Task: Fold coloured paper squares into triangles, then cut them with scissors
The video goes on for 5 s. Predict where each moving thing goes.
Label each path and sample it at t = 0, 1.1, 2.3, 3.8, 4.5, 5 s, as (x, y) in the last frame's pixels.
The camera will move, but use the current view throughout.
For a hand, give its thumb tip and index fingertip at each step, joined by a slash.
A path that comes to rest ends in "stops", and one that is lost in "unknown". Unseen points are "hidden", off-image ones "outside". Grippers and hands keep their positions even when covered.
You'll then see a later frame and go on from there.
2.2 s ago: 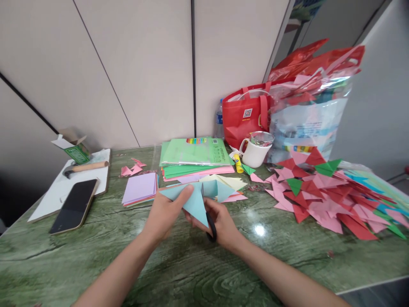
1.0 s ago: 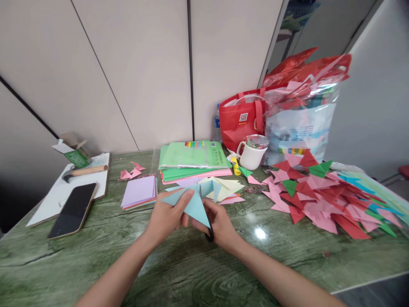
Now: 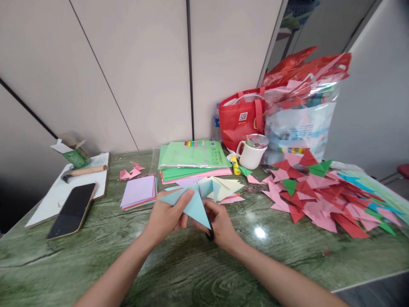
black-handled scissors: (210, 228) (210, 226) (220, 236) (220, 195) (223, 194) (205, 220)
light blue folded paper triangle: (194, 203) (193, 203) (145, 229) stops
light blue folded paper triangle: hidden hidden (194, 235) (197, 183) (181, 164) (179, 167)
left hand: (194, 193)/(185, 215) (195, 192)/(187, 215) (189, 248)/(188, 234) (191, 180)/(190, 193) (194, 174)/(193, 187) (190, 176)/(189, 191)
right hand: (187, 226)/(195, 216) (189, 221)/(197, 218) (217, 244)/(208, 237) (200, 201)/(206, 187) (203, 203)/(210, 190) (193, 237)/(191, 216)

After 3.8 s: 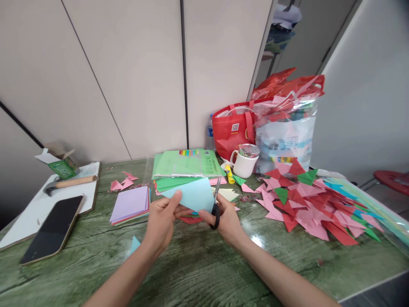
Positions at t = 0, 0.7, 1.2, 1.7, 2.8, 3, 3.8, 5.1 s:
black-handled scissors: (216, 206) (220, 206) (202, 234) (204, 231) stops
light blue folded paper triangle: (194, 194) (177, 176) (176, 180) (184, 186) (184, 185) (185, 185) (185, 185) (190, 190)
left hand: (187, 192)/(186, 206) (191, 187)/(189, 199) (186, 189)/(185, 204) (194, 195)/(195, 210) (193, 195)/(194, 210) (193, 195)/(195, 210) (193, 195)/(195, 211) (199, 200)/(201, 217)
right hand: (197, 214)/(202, 198) (200, 216)/(206, 202) (190, 255)/(187, 231) (193, 248)/(191, 227) (191, 249)/(192, 229) (191, 249)/(193, 230) (189, 246)/(195, 234) (190, 246)/(201, 231)

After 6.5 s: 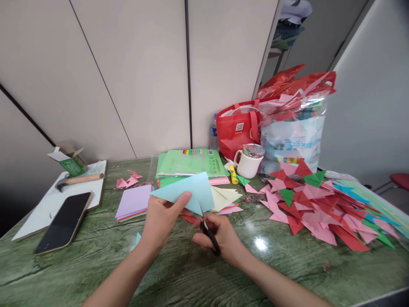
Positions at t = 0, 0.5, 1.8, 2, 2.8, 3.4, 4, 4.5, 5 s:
black-handled scissors: (206, 229) (208, 228) (209, 231) (209, 231) (206, 232) (210, 229) (212, 231) (215, 234) (216, 237)
light blue folded paper triangle: (190, 189) (192, 194) (192, 194) (192, 194) (180, 186) (191, 198) (196, 205) (198, 208) (199, 209)
left hand: (193, 194)/(190, 202) (196, 200)/(194, 207) (197, 199)/(196, 207) (198, 199)/(196, 208) (187, 191)/(184, 198) (202, 203)/(199, 200) (199, 199)/(199, 202) (198, 201)/(196, 214) (198, 202)/(196, 214)
right hand: (189, 240)/(196, 231) (191, 242)/(198, 232) (191, 236)/(198, 232) (190, 236)/(196, 232) (191, 246)/(189, 217) (193, 235)/(193, 220) (196, 235)/(196, 226) (194, 236)/(198, 228) (193, 235)/(201, 230)

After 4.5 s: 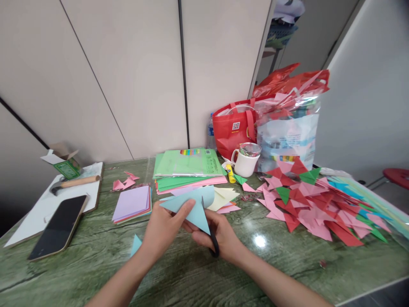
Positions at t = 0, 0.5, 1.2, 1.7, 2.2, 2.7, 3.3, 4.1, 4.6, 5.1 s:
black-handled scissors: (212, 235) (213, 237) (214, 238) (214, 239) (215, 225) (216, 214) (217, 209) (213, 216) (220, 212) (222, 211)
light blue folded paper triangle: (194, 209) (195, 210) (199, 213) (199, 213) (196, 214) (142, 247) (161, 248) stops
pale yellow folded paper: (223, 198) (223, 198) (223, 198) (223, 198) (223, 198) (223, 198) (223, 198) (192, 204) (200, 192) (203, 192)
left hand: (194, 202)/(193, 214) (194, 203)/(193, 215) (199, 206)/(197, 217) (198, 206)/(196, 217) (197, 205)/(194, 216) (142, 245)/(145, 232) (190, 213)/(188, 210) (200, 205)/(204, 202) (196, 197)/(197, 189) (199, 199)/(199, 190)

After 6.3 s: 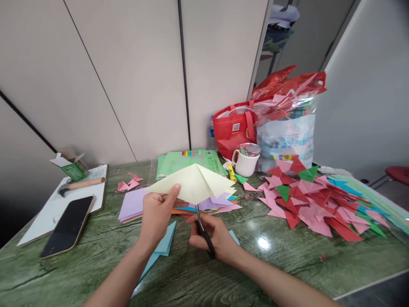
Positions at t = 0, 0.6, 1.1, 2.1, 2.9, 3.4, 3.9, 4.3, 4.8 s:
left hand: (185, 186)/(185, 196) (191, 189)/(190, 204) stops

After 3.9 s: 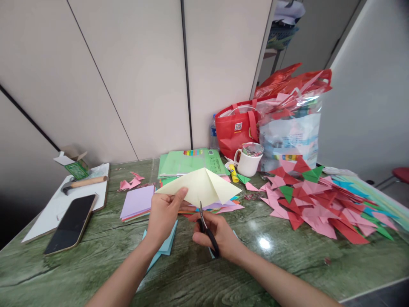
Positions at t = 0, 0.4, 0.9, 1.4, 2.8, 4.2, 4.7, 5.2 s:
pale yellow folded paper: (199, 187) (200, 187) (200, 188) (200, 187) (200, 187) (204, 190) (205, 190) (206, 194)
left hand: (191, 188)/(192, 204) (191, 189)/(192, 204) (192, 190)/(192, 205) (192, 190)/(191, 206) (193, 190)/(193, 207) (194, 192)/(197, 209) (194, 192)/(197, 208) (200, 196)/(200, 208)
right hand: (191, 239)/(190, 224) (192, 241)/(189, 226) (192, 239)/(190, 225) (191, 239)/(191, 227) (191, 234)/(195, 228) (192, 233)/(195, 225) (192, 236)/(196, 223) (192, 236)/(201, 226)

